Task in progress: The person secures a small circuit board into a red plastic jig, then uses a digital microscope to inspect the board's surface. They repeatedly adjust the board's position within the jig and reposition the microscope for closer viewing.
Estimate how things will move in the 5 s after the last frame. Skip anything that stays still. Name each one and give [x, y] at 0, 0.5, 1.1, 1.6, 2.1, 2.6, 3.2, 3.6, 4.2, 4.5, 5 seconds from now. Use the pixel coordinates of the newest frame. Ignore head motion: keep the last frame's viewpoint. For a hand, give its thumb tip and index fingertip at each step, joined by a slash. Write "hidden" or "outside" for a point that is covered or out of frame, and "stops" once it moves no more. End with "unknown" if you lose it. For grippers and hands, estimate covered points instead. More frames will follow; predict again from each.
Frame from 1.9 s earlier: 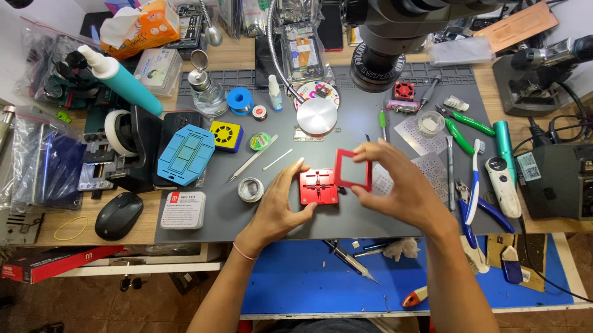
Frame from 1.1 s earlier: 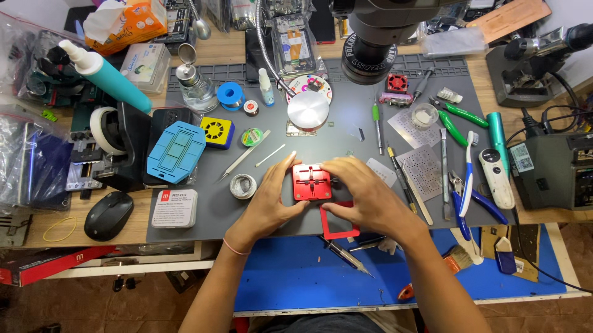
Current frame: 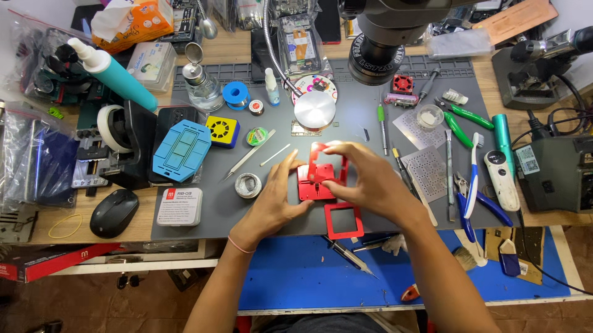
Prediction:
notched red square frame with holes: [328, 165] [309, 196] [281, 214] [275, 215] [281, 213] stops
small round white-rimmed jar: [247, 186] [247, 186] [247, 186] [247, 186] [238, 174] [247, 178] stops
left hand: [311, 205]/[296, 152] [293, 201]/[302, 186] [261, 219]/[268, 191] [246, 201]/[234, 186] [244, 187]/[228, 162] [253, 191]/[236, 163] [291, 168]/[311, 162] [291, 170]/[310, 165] [299, 181]/[290, 172] [298, 183]/[296, 171] [278, 176]/[275, 168]
right hand: [328, 188]/[325, 152] [310, 217]/[310, 184] [277, 241]/[287, 197] [275, 236]/[284, 200] [316, 202]/[309, 163] [320, 202]/[313, 163] [320, 202]/[317, 158] [318, 203]/[315, 156] [321, 199]/[321, 155] [319, 200]/[319, 156] [321, 198]/[320, 160]

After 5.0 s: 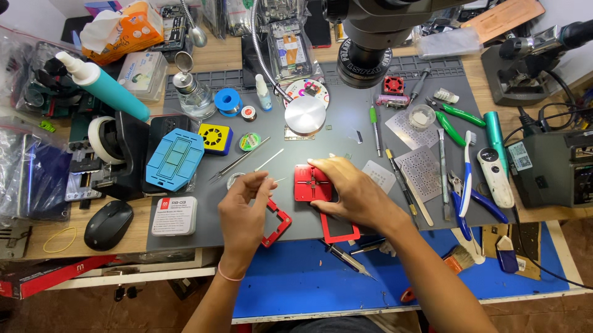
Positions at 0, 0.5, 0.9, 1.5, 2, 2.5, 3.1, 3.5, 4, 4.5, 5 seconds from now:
left hand: [270, 183]/[267, 174] [313, 191]/[312, 183] [304, 199]/[299, 168] [308, 205]/[296, 169] [308, 205]/[298, 170] [309, 205]/[301, 170] [312, 206]/[315, 163] [308, 207]/[309, 159] stops
right hand: [315, 203]/[313, 164] [315, 196]/[305, 177] [329, 187]/[321, 184] [325, 192]/[317, 190] [331, 187]/[326, 193] [321, 190]/[328, 183] [330, 203]/[332, 167] [323, 200]/[325, 159] [321, 186]/[330, 184] [318, 194]/[312, 175] [367, 164]/[364, 153]

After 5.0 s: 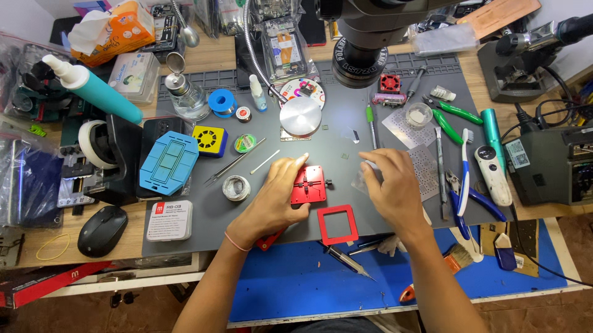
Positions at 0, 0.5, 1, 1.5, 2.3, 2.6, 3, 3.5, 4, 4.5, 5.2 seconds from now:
tiny green circuit chip: [345, 155] [345, 155] [345, 155] [345, 155] [345, 155] [345, 157] [323, 167] [303, 178] [297, 178] [287, 178] [284, 178]
small square metal stencil: [372, 181] [372, 181] [372, 181] [372, 181] [372, 181] [372, 181] [372, 181] [372, 181] [372, 181] [373, 178] [354, 166]
left hand: [308, 210]/[307, 158] [300, 204]/[298, 158] [305, 209]/[299, 160] [301, 209]/[298, 162] [304, 208]/[300, 165] [303, 208]/[300, 165] [294, 187]/[296, 168] [302, 185]/[302, 175] [292, 183]/[295, 173] [283, 184]/[284, 174] [280, 185]/[280, 173]
right hand: [364, 166]/[361, 154] [349, 157]/[349, 155] [349, 157]/[350, 157] [331, 188]/[326, 183] [348, 160]/[348, 156] [347, 160]/[348, 158] [331, 169]/[326, 166] [308, 179]/[304, 171] [379, 156]/[376, 143] [368, 194]/[380, 161] [369, 159]/[362, 153]

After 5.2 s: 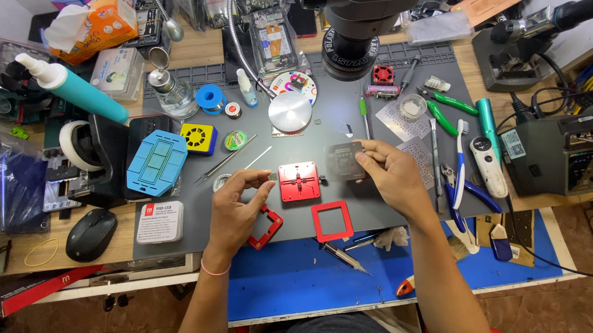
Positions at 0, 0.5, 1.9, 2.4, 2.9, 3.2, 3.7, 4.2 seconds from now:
tiny green circuit chip: [273, 177] [277, 179] [281, 184] [288, 184] [288, 185] [291, 186] [297, 185] [297, 184]
small square metal stencil: [346, 161] [335, 161] [293, 172] [303, 169] [344, 166] stops
left hand: [271, 183]/[270, 171] [276, 185]/[275, 172] [283, 193]/[279, 177] [288, 193]/[284, 179] [292, 192]/[283, 182] [294, 194]/[288, 185] [298, 195]/[295, 179] [297, 196]/[298, 181]
right hand: [362, 153]/[355, 147] [354, 159]/[349, 140] [301, 163]/[309, 171] [318, 167]/[320, 151] [353, 147]/[357, 138] [293, 190]/[292, 184] [304, 188]/[300, 181] [301, 190]/[297, 176]

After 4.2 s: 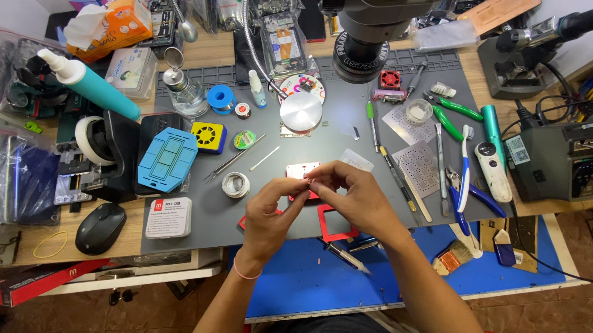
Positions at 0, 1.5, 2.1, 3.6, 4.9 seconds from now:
left hand: [307, 193]/[309, 179] [297, 176]/[296, 159] [299, 188]/[300, 176] stops
right hand: [311, 188]/[307, 174] [314, 171]/[313, 167] [311, 180]/[310, 177] [330, 176]/[326, 172] [329, 179]/[330, 174]

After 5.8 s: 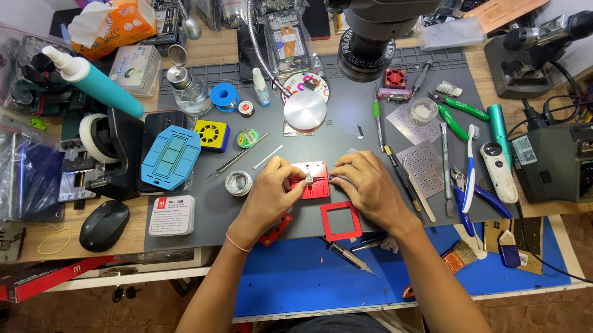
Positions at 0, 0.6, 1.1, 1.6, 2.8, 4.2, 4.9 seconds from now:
left hand: [304, 184]/[303, 177] [293, 189]/[302, 184] [292, 189]/[303, 183] [290, 186]/[306, 177] [303, 207]/[304, 204] [312, 180]/[299, 140] [306, 179]/[308, 172]
right hand: [334, 179]/[335, 176] [333, 179]/[335, 174] [335, 181]/[335, 173] [335, 179]/[335, 174] [342, 176]/[341, 171] [317, 176]/[317, 172] [317, 173]/[317, 171]

